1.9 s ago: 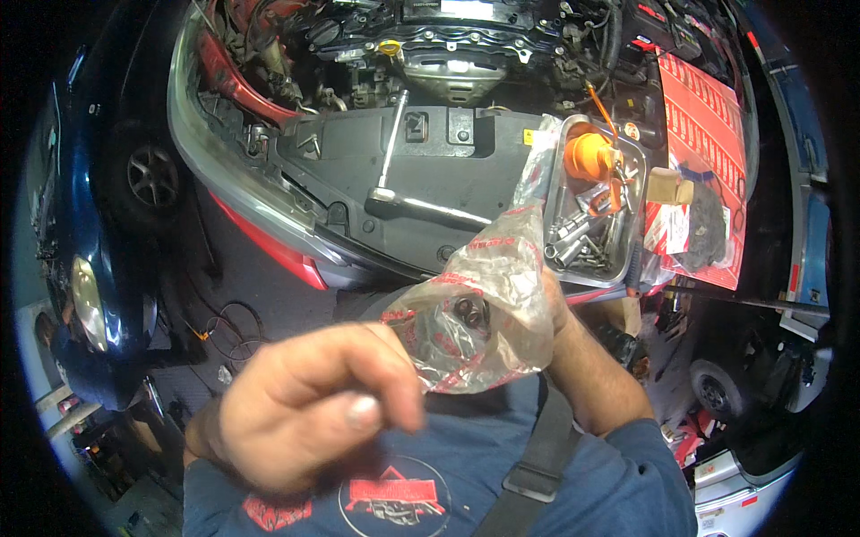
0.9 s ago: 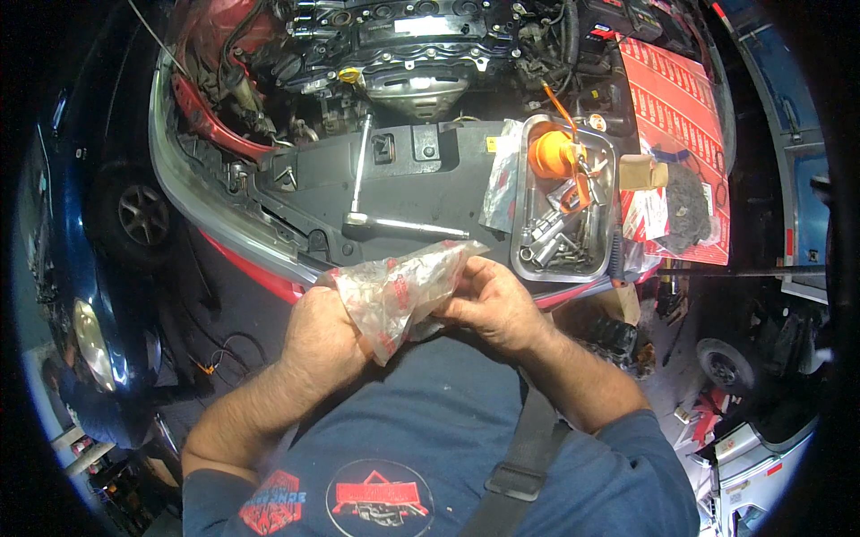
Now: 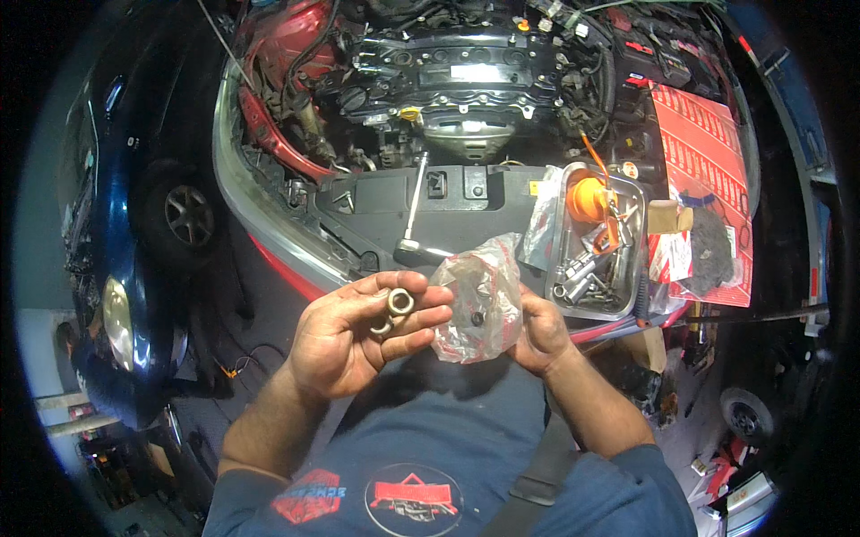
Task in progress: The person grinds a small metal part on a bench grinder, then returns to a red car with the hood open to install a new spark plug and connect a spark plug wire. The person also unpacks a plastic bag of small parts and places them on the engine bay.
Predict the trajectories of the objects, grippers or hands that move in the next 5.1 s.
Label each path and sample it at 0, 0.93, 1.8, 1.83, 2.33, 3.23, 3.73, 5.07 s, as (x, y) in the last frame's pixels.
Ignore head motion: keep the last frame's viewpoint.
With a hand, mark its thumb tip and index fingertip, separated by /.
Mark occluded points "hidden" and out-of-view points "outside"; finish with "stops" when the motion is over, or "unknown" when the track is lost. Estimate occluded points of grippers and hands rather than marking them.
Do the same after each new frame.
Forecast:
clear plastic bag with red print: (477, 302) (501, 317) (503, 319) (502, 319) (485, 324) (513, 243) (483, 287) (697, 241)
metal sealing washers: (394, 307) hidden (466, 313) (468, 310) (494, 298) hidden hidden hidden
left hand: (374, 285)/(413, 281) (492, 318)/(483, 328) (454, 315)/(488, 293) (458, 312)/(491, 292) (472, 292)/(503, 283) (480, 290)/(497, 231) (440, 306)/(459, 293) (657, 265)/(642, 238)
right hand: (508, 304)/(483, 272) (514, 341)/(577, 254) (512, 321)/(520, 275) (510, 320)/(518, 275) (499, 315)/(510, 275) (551, 257)/(563, 251) (525, 330)/(524, 293) (723, 258)/(728, 237)

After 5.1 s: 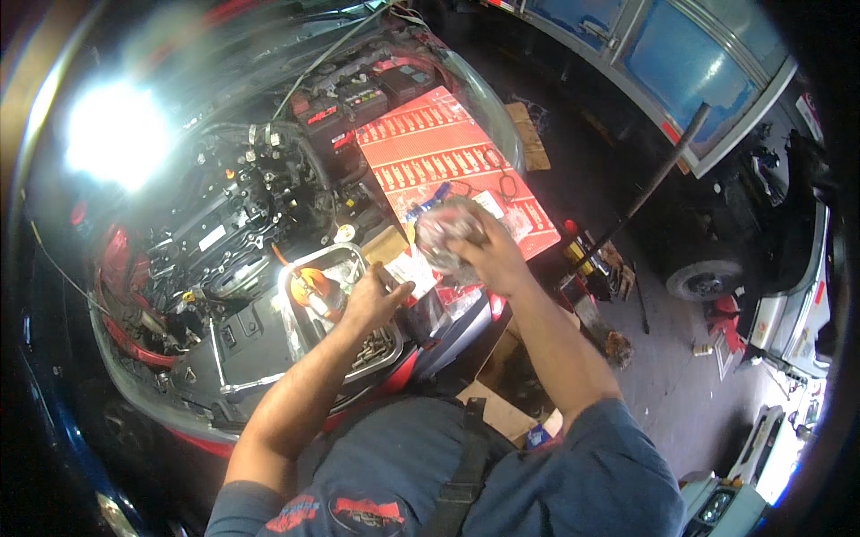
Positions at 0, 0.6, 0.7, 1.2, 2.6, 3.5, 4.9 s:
clear plastic bag with red print: (450, 235) (513, 227) (513, 227) (513, 227) hidden hidden hidden
small brown cardboard box: (386, 247) (398, 252) (396, 253) (434, 233) (414, 241) stops
left hand: (406, 292)/(387, 278) (411, 300)/(405, 292) (413, 302)/(408, 291) (399, 308)/(391, 291) (171, 395)/(173, 393) (176, 355)/(182, 351) (151, 367)/(146, 356)
right hand: (446, 243)/(447, 218) (416, 282)/(416, 279) (414, 282)/(413, 277) (446, 265)/(443, 244) (201, 370)/(204, 363) (126, 190)/(129, 186) (149, 353)/(154, 362)

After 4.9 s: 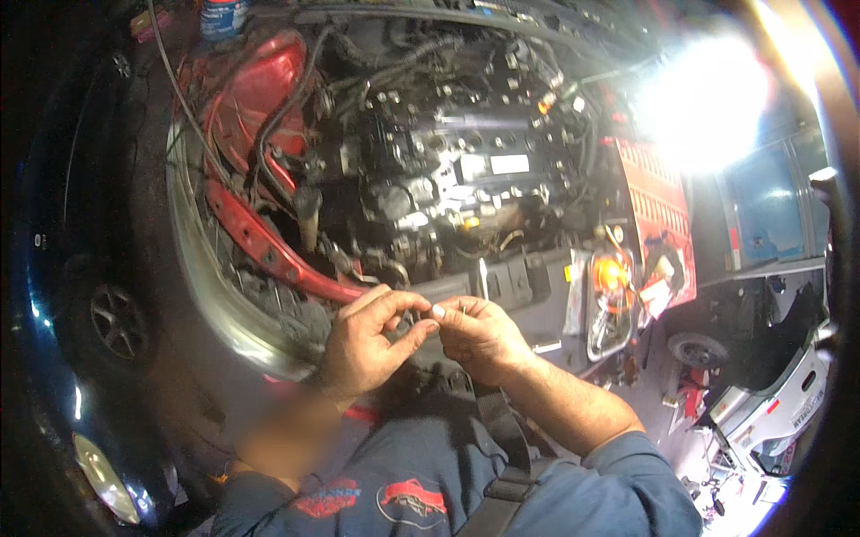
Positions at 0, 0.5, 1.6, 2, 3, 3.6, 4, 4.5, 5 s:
metal sealing washers: hidden (416, 429) hidden hidden hidden hidden hidden (489, 441) (493, 475)
brass-colored bolt: hidden (449, 410) (472, 444) (479, 452) (485, 435) (484, 439) (487, 437) (511, 437) (533, 470)
left hand: (422, 326)/(418, 307) (444, 422)/(444, 397) (467, 456)/(469, 432) (472, 463)/(482, 441) (479, 446)/(475, 430) (475, 448)/(476, 430) (476, 445)/(478, 429) (475, 456)/(485, 433) (484, 484)/(494, 466)
right hand: (438, 305)/(431, 319) (459, 414)/(452, 409) (479, 443)/(471, 435) (483, 454)/(469, 455) (497, 433)/(473, 438) (490, 442)/(470, 447) (495, 440)/(475, 444) (489, 453)/(483, 446) (507, 483)/(499, 472)

